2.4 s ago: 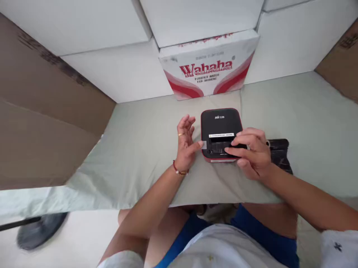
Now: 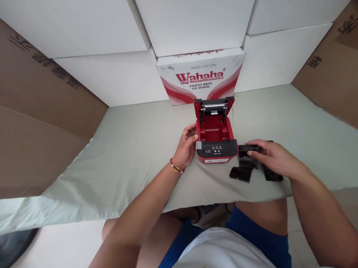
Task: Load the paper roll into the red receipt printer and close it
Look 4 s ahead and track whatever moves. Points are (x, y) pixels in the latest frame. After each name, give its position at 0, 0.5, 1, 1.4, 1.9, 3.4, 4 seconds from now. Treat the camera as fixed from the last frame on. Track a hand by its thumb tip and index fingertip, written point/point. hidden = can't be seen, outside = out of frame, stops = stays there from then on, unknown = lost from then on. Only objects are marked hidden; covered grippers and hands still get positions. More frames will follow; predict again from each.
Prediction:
black paper roll with white core: (247, 153) (234, 166) stops
black paper roll with white core: (272, 171) (265, 148) (247, 143) (213, 132) (215, 148) stops
left hand: (199, 134)/(196, 126) (198, 133)/(196, 127) (193, 153)/(194, 137) (218, 164)/(223, 156) (216, 159)/(221, 150) (215, 160)/(221, 154) (198, 145)/(186, 117)
right hand: (245, 151)/(244, 148) (261, 145)/(258, 141) (249, 146)/(249, 135) (216, 130)/(211, 126) (213, 122)/(210, 126) (231, 142)/(221, 139) (226, 159)/(220, 160)

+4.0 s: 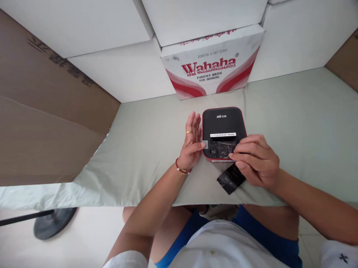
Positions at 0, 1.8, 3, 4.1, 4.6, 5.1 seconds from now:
black paper roll with white core: (235, 175) (235, 175) hidden (231, 166) (223, 128) (221, 130)
black paper roll with white core: (224, 147) (304, 138) (288, 142) stops
left hand: (205, 143)/(193, 112) (206, 129)/(204, 121) (206, 129)/(205, 123) (227, 173)/(229, 151) (233, 176)/(240, 167) (232, 166)/(240, 159)
right hand: (236, 161)/(228, 162) (301, 137)/(298, 131) unknown

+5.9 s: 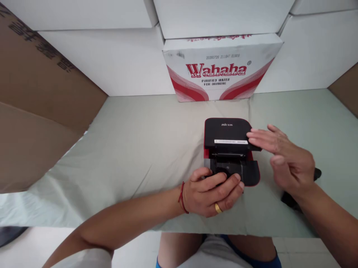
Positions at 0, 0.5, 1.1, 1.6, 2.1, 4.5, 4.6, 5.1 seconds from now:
black paper roll with white core: (305, 182) (305, 182) (305, 182) (305, 182) (305, 182) (259, 159) (240, 146) (224, 140)
left hand: (233, 191)/(239, 190) (213, 181)/(220, 155) (205, 161)/(204, 138) (210, 166)/(204, 122) (207, 152)/(205, 124) (204, 163)/(205, 145) (210, 179)/(213, 159) (222, 186)/(236, 176)
right hand: (269, 157)/(249, 141) (259, 162)/(244, 153) (254, 190)/(235, 165) (257, 205)/(237, 181) (255, 165)/(240, 166) (262, 169)/(256, 148) (240, 150)/(234, 140) (228, 139)/(223, 131)

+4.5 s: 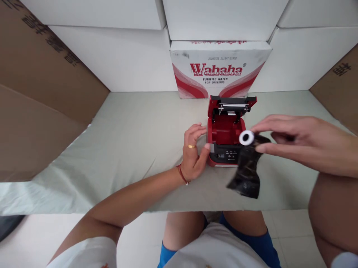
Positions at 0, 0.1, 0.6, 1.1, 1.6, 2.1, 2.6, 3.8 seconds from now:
black paper roll with white core: (252, 141) (236, 134) (222, 131) (226, 154) stops
left hand: (207, 147)/(208, 132) (213, 160)/(216, 141) (223, 167)/(234, 157) (225, 170)/(239, 161) (233, 169)/(243, 161) (233, 171)/(240, 169) (233, 170)/(241, 168) (211, 150)/(205, 114)
right hand: (254, 146)/(250, 133) (237, 136)/(231, 130) (226, 130)/(221, 124) unknown

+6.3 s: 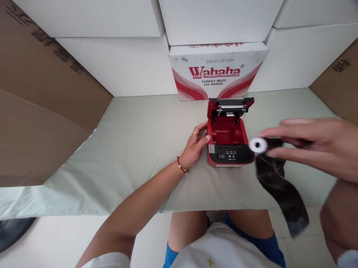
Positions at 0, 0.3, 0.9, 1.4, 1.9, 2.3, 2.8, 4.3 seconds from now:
left hand: (210, 135)/(209, 124) (210, 135)/(210, 124) (211, 135)/(210, 124) (210, 136)/(210, 124) (208, 138)/(205, 128) (224, 172)/(234, 160) (224, 168)/(244, 167) (211, 151)/(201, 117)

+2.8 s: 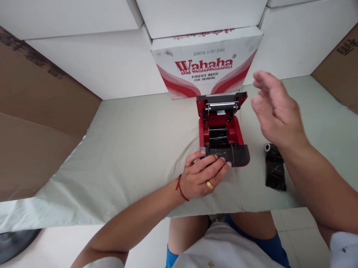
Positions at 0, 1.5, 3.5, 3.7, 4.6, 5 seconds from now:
black paper roll with white core: (218, 136) (218, 136) (266, 161) (251, 181) stops
black paper roll with white core: (274, 156) (274, 156) hidden (274, 157) (245, 155) (219, 133)
left hand: (219, 171)/(238, 171) (203, 154)/(191, 118) (203, 140)/(203, 123) (202, 139)/(203, 123) (199, 141)/(200, 126) (217, 172)/(223, 154)
right hand: (252, 102)/(253, 74) (235, 178)/(223, 166) (256, 158)/(255, 154) (259, 153)/(256, 146) (236, 152)/(233, 145) (225, 133)/(223, 128)

